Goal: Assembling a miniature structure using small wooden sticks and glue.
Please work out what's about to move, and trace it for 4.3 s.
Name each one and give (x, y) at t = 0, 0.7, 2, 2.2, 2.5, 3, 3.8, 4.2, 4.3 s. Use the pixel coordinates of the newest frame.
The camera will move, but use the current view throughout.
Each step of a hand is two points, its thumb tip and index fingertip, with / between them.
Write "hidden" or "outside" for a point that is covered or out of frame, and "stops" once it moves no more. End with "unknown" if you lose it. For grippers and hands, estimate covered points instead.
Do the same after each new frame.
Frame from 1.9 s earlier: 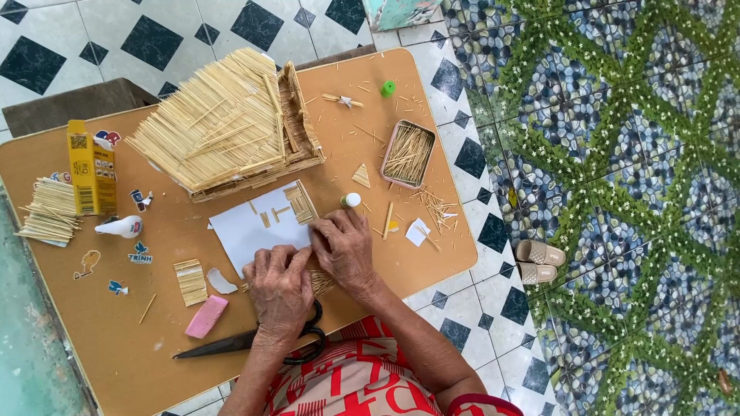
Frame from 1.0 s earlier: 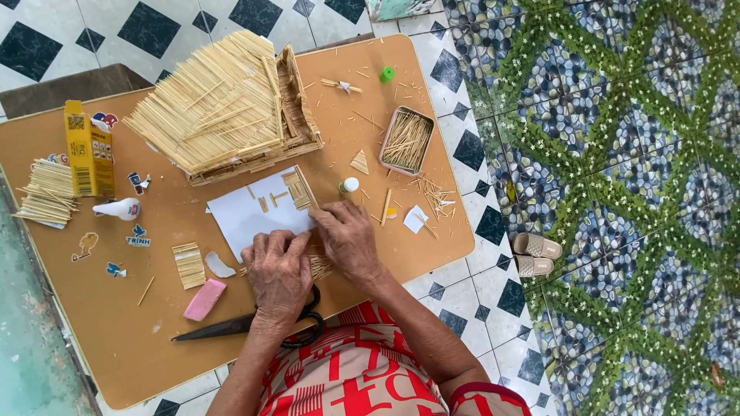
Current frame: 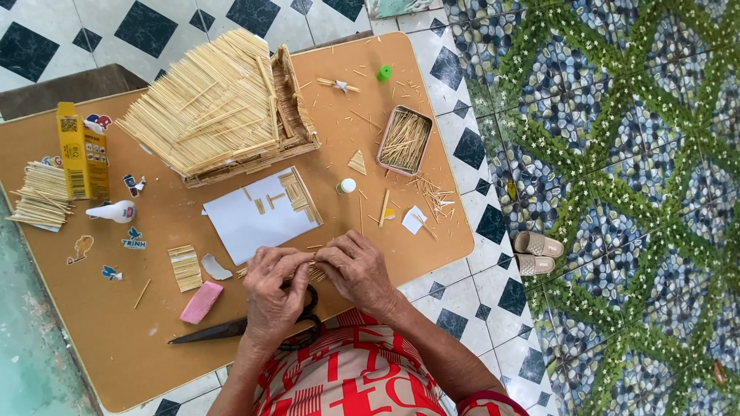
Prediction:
left hand: (307, 262)/(310, 255) (301, 256)/(304, 257) (297, 253)/(295, 255) stops
right hand: (313, 260)/(318, 254) (312, 259)/(319, 262) (307, 220)/(317, 225) (306, 219)/(316, 224) (307, 218)/(317, 225) (308, 218)/(317, 223) (317, 221)/(317, 218) (320, 223)/(308, 207) (318, 223)/(305, 207)

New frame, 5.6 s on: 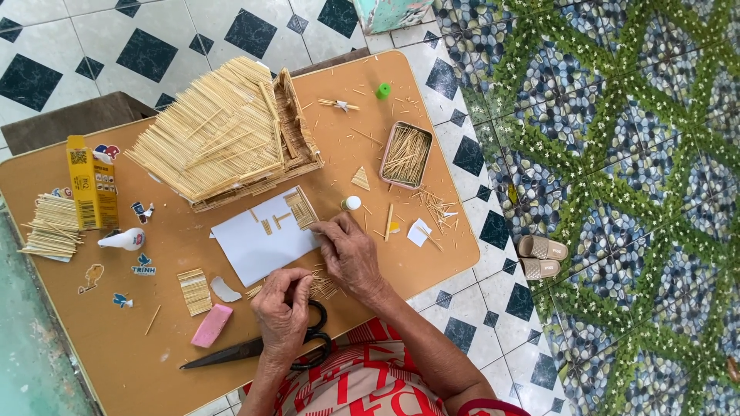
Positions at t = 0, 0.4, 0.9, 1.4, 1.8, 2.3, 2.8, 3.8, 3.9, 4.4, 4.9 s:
left hand: (309, 275)/(308, 277) (307, 273)/(305, 274) (310, 267)/(311, 269) (296, 267)/(294, 271) (302, 273)/(299, 274) stops
right hand: (319, 234)/(314, 224) (330, 251)/(329, 246) (317, 269)/(325, 265) (325, 249)/(330, 254) (315, 238)/(324, 243) (314, 238)/(322, 244) (312, 241)/(323, 241) (323, 237)/(319, 228) (318, 238)/(315, 231) (311, 234)/(314, 231) (322, 256)/(320, 251)

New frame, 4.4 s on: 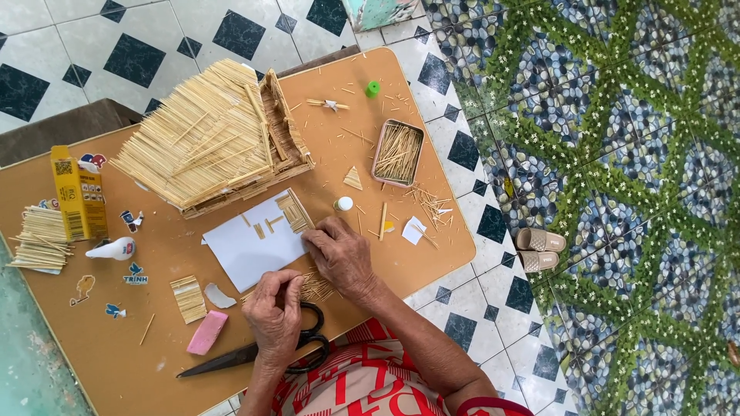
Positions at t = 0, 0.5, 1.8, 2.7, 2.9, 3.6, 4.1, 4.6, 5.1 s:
thin wooden stick: (305, 274) (302, 274) (311, 257) hidden hidden hidden hidden hidden hidden
left hand: (299, 275)/(297, 277) (295, 274)/(293, 276) (307, 263)/(309, 258) (297, 261)/(296, 252) (299, 258)/(299, 248) (290, 262)/(298, 243) (287, 267)/(300, 245) (290, 266)/(302, 245) (292, 263)/(303, 246)
right hand: (304, 236)/(306, 233) (316, 258)/(314, 254) (315, 261)/(316, 264) (320, 247)/(323, 249) (315, 243)/(319, 244) (315, 241)/(319, 244) (327, 252)/(331, 255) stops

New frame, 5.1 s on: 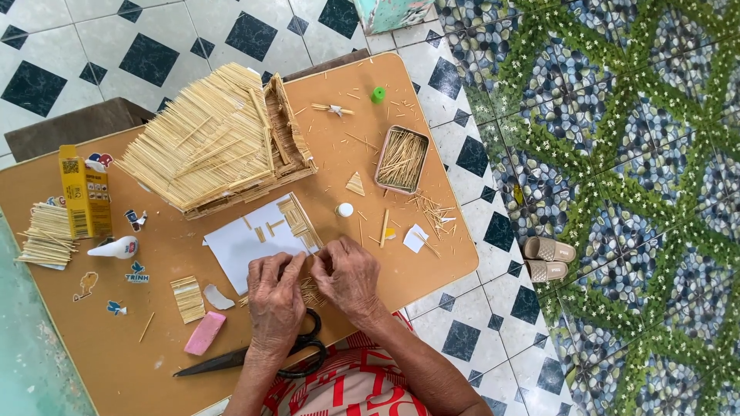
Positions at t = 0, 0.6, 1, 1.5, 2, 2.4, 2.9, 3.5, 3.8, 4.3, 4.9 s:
left hand: (290, 268)/(302, 251) (290, 268)/(296, 253) (289, 268)/(295, 255) (289, 268)/(293, 255) (288, 268)/(293, 255) (300, 270)/(288, 274) (297, 270)/(295, 267) (303, 278)/(304, 271) (320, 286)/(316, 275) (319, 283)/(317, 275) (314, 284)/(315, 280)
right hand: (322, 257)/(327, 259) (309, 252)/(316, 255) (310, 248)/(317, 250) (308, 248)/(315, 251) (309, 249)/(317, 252) (335, 276)/(344, 274) (322, 283)/(330, 279) (330, 274)/(338, 273) (333, 284)/(338, 268) (333, 276)/(339, 274) (313, 288)/(314, 281)

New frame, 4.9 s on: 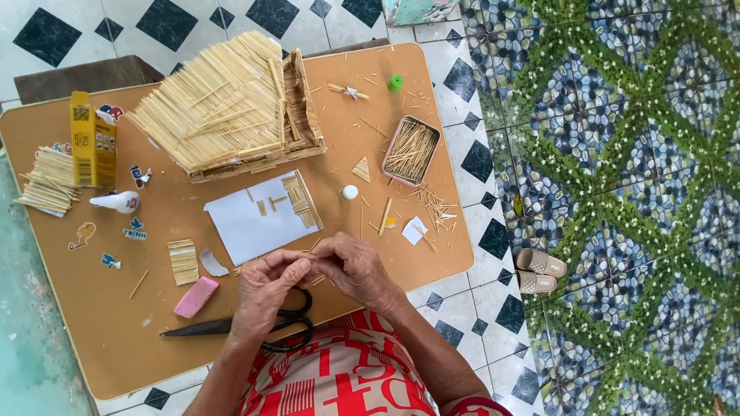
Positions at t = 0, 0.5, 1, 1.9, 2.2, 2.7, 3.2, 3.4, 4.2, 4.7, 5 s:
short wooden stick piece: (311, 257) (317, 258) (315, 254) (312, 248) (306, 229) (315, 232) (313, 230) (314, 230) hidden hidden hidden
left hand: (312, 259)/(314, 255) (313, 256)/(315, 257) (306, 263)/(312, 258) (292, 248)/(297, 246) (286, 246)/(291, 238) (287, 238)/(299, 224) (288, 241)/(302, 224) (289, 242)/(301, 225) (279, 239)/(291, 227) stops
right hand: (311, 262)/(313, 256) (315, 262)/(320, 251) (302, 275)/(300, 257) (317, 233)/(323, 241) (311, 227)/(315, 235) (322, 232)/(325, 239) (317, 231)/(324, 238) (317, 231)/(323, 238) (307, 224)/(313, 233) stops

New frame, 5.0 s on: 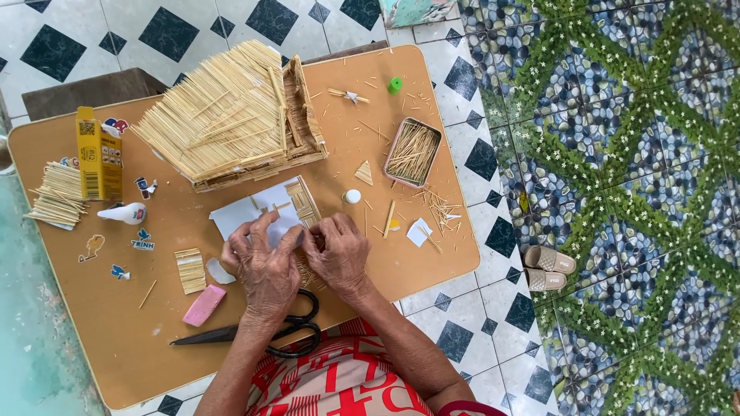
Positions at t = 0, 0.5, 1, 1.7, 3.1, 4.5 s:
left hand: (282, 248)/(299, 231) (280, 250)/(297, 233) (278, 250)/(294, 234) (286, 249)/(297, 247) (292, 256)/(290, 250) (295, 258)/(294, 254)
right hand: (308, 229)/(316, 238) (307, 231)/(314, 235) (326, 233)/(325, 235) (327, 269)/(330, 269) (318, 229)/(321, 225) (314, 226)/(318, 222)

